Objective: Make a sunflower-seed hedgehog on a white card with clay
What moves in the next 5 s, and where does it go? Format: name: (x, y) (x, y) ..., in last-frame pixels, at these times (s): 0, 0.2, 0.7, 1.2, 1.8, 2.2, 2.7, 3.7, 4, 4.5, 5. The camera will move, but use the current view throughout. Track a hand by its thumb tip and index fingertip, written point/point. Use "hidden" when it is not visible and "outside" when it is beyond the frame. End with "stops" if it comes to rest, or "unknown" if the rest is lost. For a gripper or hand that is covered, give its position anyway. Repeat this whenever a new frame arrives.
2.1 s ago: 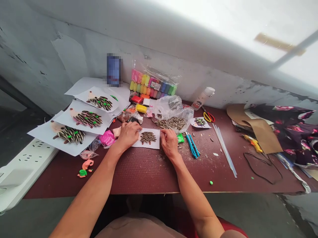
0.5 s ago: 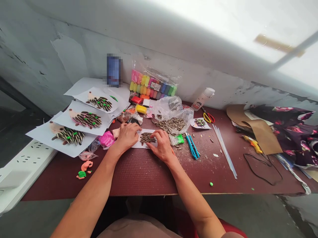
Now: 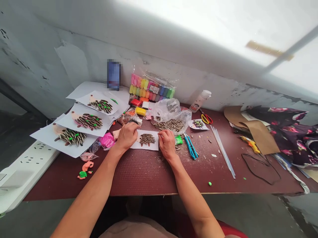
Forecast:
small clear bag of green clay: (178, 140) (178, 140) (178, 140) (177, 138) (175, 136) (174, 134) (151, 133) (144, 131) (147, 130) (148, 132) (145, 134)
left hand: (135, 130)/(142, 128) (134, 127)/(140, 127) (135, 133)/(141, 132) (131, 139)/(137, 139) (130, 139)/(136, 139) (131, 139)/(137, 140) (154, 130)/(153, 125) (148, 126)/(144, 126) (150, 129)/(147, 126) (150, 130)/(148, 127) (151, 130)/(146, 131)
right hand: (160, 134)/(156, 135) (161, 135)/(157, 135) (168, 134)/(163, 132) (176, 133)/(172, 133) (166, 137)/(169, 139) (176, 129)/(172, 131) (158, 133)/(160, 130) (152, 132)/(151, 133) (155, 133)/(150, 133) (152, 129)/(151, 130) (148, 132)/(147, 130)

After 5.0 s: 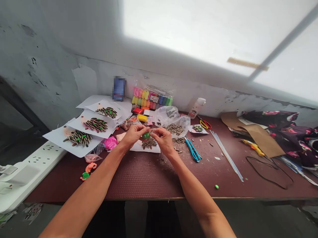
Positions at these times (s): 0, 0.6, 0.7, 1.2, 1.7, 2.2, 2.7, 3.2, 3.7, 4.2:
small clear bag of green clay: (147, 134) (149, 133) (149, 133) (148, 131) (148, 130) (145, 129) (145, 129) (139, 124) (133, 131) (140, 140)
left hand: (153, 130)/(148, 132) (152, 135)/(152, 131) (152, 135)/(153, 130) (151, 133)/(150, 127) (151, 132)/(150, 125) (153, 133)/(151, 130) (154, 133)/(150, 131) (145, 126)/(143, 124) (138, 119)/(142, 123) (154, 131)/(150, 136)
right hand: (149, 133)/(149, 132) (151, 132)/(150, 131) (151, 133)/(151, 132) (152, 132)/(151, 135) (151, 133)/(150, 135) (151, 133)/(149, 135) (151, 134)/(149, 135) (157, 129)/(155, 127) (157, 128)/(155, 129) (150, 132)/(148, 131)

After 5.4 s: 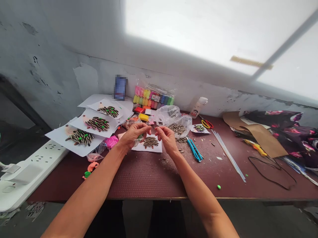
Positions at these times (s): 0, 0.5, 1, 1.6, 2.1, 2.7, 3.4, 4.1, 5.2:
left hand: (152, 126)/(148, 132) (154, 127)/(151, 131) (157, 129)/(154, 138) (156, 130)/(151, 137) (155, 130)/(151, 135) (149, 126)/(147, 130) (146, 134)/(147, 137) (145, 136)/(148, 136) (144, 137)/(148, 136)
right hand: (156, 127)/(155, 130) (155, 128)/(155, 131) (152, 131)/(153, 133) (152, 131)/(151, 133) (152, 132)/(151, 133) (152, 134)/(152, 135) (151, 136)/(150, 136) stops

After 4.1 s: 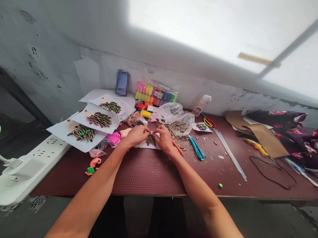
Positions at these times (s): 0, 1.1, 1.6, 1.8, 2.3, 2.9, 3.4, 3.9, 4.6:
left hand: (148, 133)/(150, 134) (147, 135)/(151, 134) (147, 135)/(150, 134) (146, 134)/(150, 133) (147, 134)/(150, 133) (147, 134)/(150, 134) (148, 135)/(151, 136) (148, 136)/(151, 138) (149, 116)/(150, 124)

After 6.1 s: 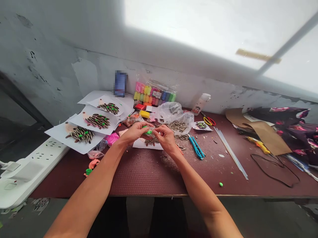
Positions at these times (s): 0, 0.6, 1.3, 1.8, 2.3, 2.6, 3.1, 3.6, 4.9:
left hand: (154, 128)/(153, 127) (154, 125)/(151, 128) (154, 131)/(150, 128) (154, 131)/(150, 126) (153, 130)/(148, 124) (153, 126)/(148, 124) (154, 133)/(150, 127) stops

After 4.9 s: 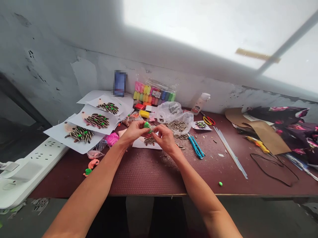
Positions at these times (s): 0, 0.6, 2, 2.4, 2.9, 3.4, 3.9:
small clear bag of green clay: (148, 127) (147, 126) (143, 138) (143, 137) (138, 136) (142, 137) (141, 136)
left hand: (155, 130)/(150, 128) (155, 131)/(149, 127) (156, 128)/(151, 134) (155, 129)/(151, 133) (151, 125)/(149, 125) (155, 127)/(151, 133) (155, 126)/(148, 131)

